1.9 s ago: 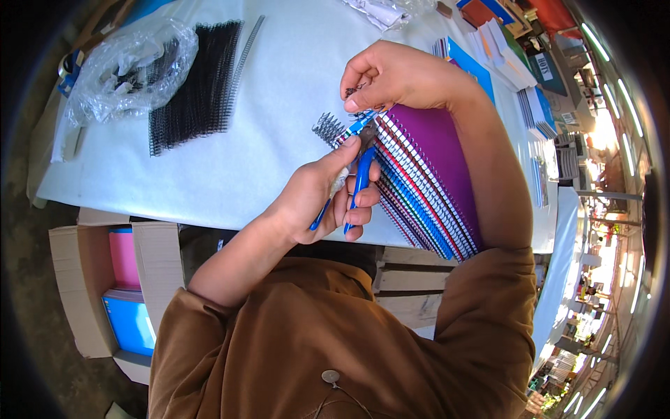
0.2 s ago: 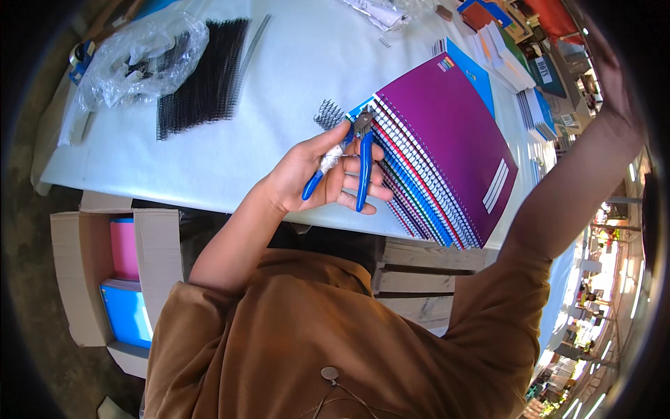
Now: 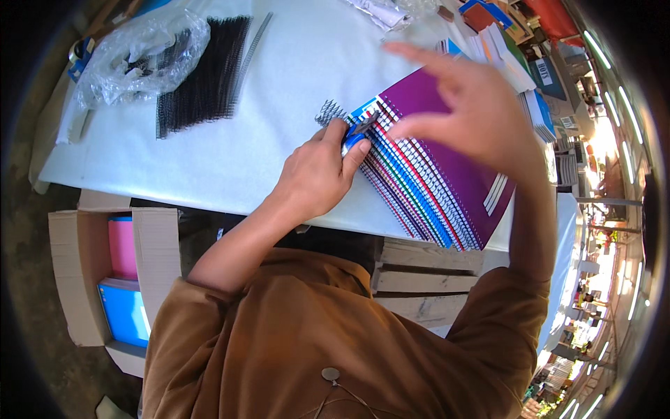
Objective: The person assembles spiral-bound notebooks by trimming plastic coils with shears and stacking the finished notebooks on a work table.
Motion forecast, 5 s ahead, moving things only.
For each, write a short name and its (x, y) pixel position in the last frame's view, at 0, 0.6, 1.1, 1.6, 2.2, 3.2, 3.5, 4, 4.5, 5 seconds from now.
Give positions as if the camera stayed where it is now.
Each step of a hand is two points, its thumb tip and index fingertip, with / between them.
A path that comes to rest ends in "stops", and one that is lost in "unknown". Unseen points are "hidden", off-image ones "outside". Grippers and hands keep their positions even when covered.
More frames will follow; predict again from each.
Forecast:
blue-handled cutters: (356, 134) (352, 163) (347, 164) (348, 146) (261, 126) stops
notebook stack with purple front and blue back: (455, 168) (455, 168) (455, 168) (455, 168) (455, 168) (456, 145) (467, 142) (552, 124) (494, 140) (503, 93)
left hand: (366, 138)/(365, 155) (357, 140)/(363, 154) (349, 139)/(357, 157) (357, 149)/(341, 148) (270, 116)/(327, 114) (386, 131)/(439, 108) (417, 193)/(477, 164) (513, 73)/(486, 16) (437, 93)/(421, 60) (457, 14)/(433, 20)
right hand: (429, 114)/(417, 45) (393, 142)/(398, 79) (393, 141)/(401, 75) (391, 140)/(402, 74) (280, 169)/(266, 118) (507, 146)/(488, 142) (518, 144)/(504, 140) (598, 154)/(576, 118) (522, 182)/(545, 151) (548, 149)/(531, 117)

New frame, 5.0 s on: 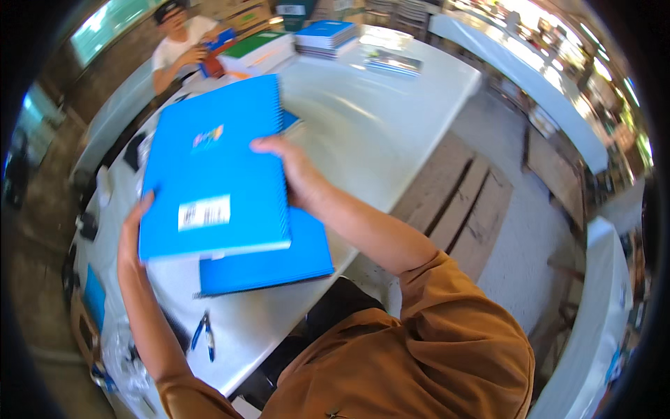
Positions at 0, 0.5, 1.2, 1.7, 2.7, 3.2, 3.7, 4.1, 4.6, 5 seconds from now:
blue-handled cutters: (204, 332) (204, 332) (204, 332) (214, 331) (198, 234) (155, 333) (246, 320) stops
notebook stack with purple front and blue back: (213, 168) (231, 74) (244, 113) (237, 130) stops
notebook stack with blue top cover: (283, 260) (283, 260) (283, 260) (262, 246) (257, 243) (260, 251) (256, 258) stops
single black spiral coil: (164, 295) (164, 295) (164, 295) (164, 295) (193, 220) (197, 247) (204, 281) stops
left hand: (147, 195)/(163, 190) (203, 274)/(199, 268) (201, 275)/(205, 270) (234, 342)/(210, 335) (207, 243)/(197, 242) (166, 331)/(162, 341) (239, 317)/(259, 298) (238, 311)/(259, 297) (233, 309)/(254, 302) (232, 310)/(257, 302)
right hand: (258, 140)/(242, 133) (249, 69)/(256, 68) (252, 103)/(278, 113) (221, 299)/(210, 279) (229, 296)/(226, 281) (231, 287)/(227, 280) (228, 289)/(227, 283) (219, 292)/(220, 280) stops

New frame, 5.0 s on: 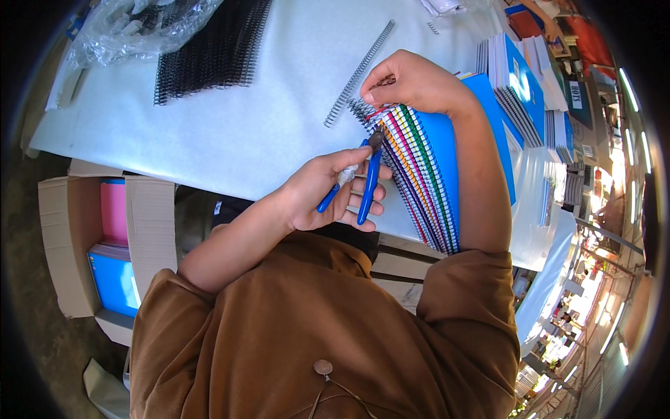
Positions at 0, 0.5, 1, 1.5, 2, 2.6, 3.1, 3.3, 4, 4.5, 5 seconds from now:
blue-handled cutters: (362, 169) (364, 158) (366, 157) (369, 157) (366, 154) (365, 149) (373, 153) (369, 130) (370, 128) (364, 131) (266, 109)
left hand: (362, 142)/(389, 176) (368, 133)/(388, 169) (371, 130)/(388, 164) (373, 127)/(385, 167) (356, 121)/(384, 160) (364, 110)/(393, 155) (358, 116)/(382, 159) (375, 132)/(378, 158) (374, 132)/(372, 155) (370, 140)/(344, 142) (305, 105)/(316, 90)
right hand: (368, 100)/(366, 96) (371, 99)/(367, 95) (368, 97)/(368, 94) (368, 96)/(368, 93) (364, 95)/(364, 91) (367, 93)/(370, 88) (494, 5)/(481, 10) (607, 115)/(582, 66) (401, 138)/(424, 84) (399, 141)/(424, 84) (371, 128)/(397, 77)

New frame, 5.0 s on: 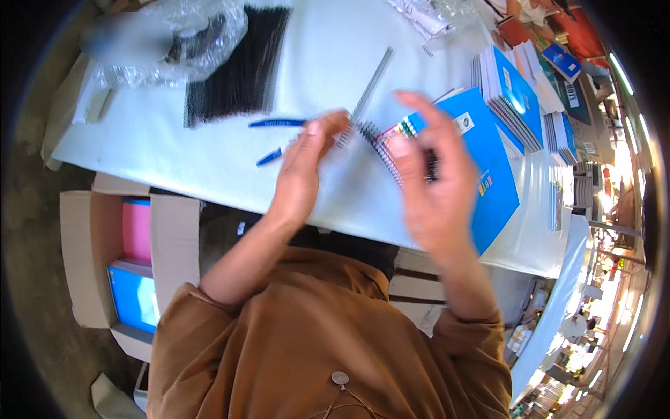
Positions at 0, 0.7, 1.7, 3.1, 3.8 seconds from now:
blue-handled cutters: (285, 136) (285, 136) (285, 136) (285, 136) (303, 127)
notebook stack with blue top cover: (471, 168) (471, 170) (574, 212) (480, 178) (465, 180)
left hand: (327, 126)/(335, 114) (430, 172)/(403, 150) (551, 238)/(536, 172) (482, 241)/(463, 215) (302, 143)/(291, 113)
right hand: (383, 139)/(401, 98) (500, 128)/(497, 127) (608, 254)/(613, 220) (505, 156)/(498, 139) (390, 142)/(396, 135)

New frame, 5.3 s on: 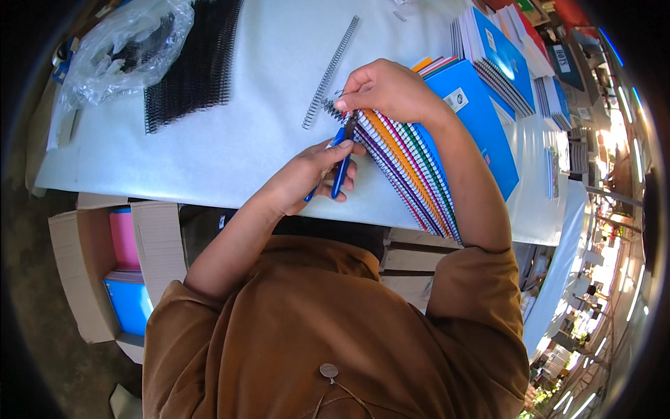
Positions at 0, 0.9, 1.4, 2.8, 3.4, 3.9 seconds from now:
blue-handled cutters: (338, 152) (333, 161) (252, 119) (244, 115) stops
notebook stack with blue top cover: (440, 152) (440, 152) (440, 152) (500, 164) (491, 144) (489, 105)
left hand: (343, 134)/(366, 155) (329, 132)/(359, 164) (283, 125)/(266, 92) (459, 140)/(418, 103) (442, 162)/(430, 102) (441, 138)/(447, 92)
right hand: (342, 105)/(351, 101) (336, 99)/(349, 101) (350, 63)/(352, 53) (539, 160)/(563, 115) (487, 198)/(507, 166) (465, 177)/(491, 149)

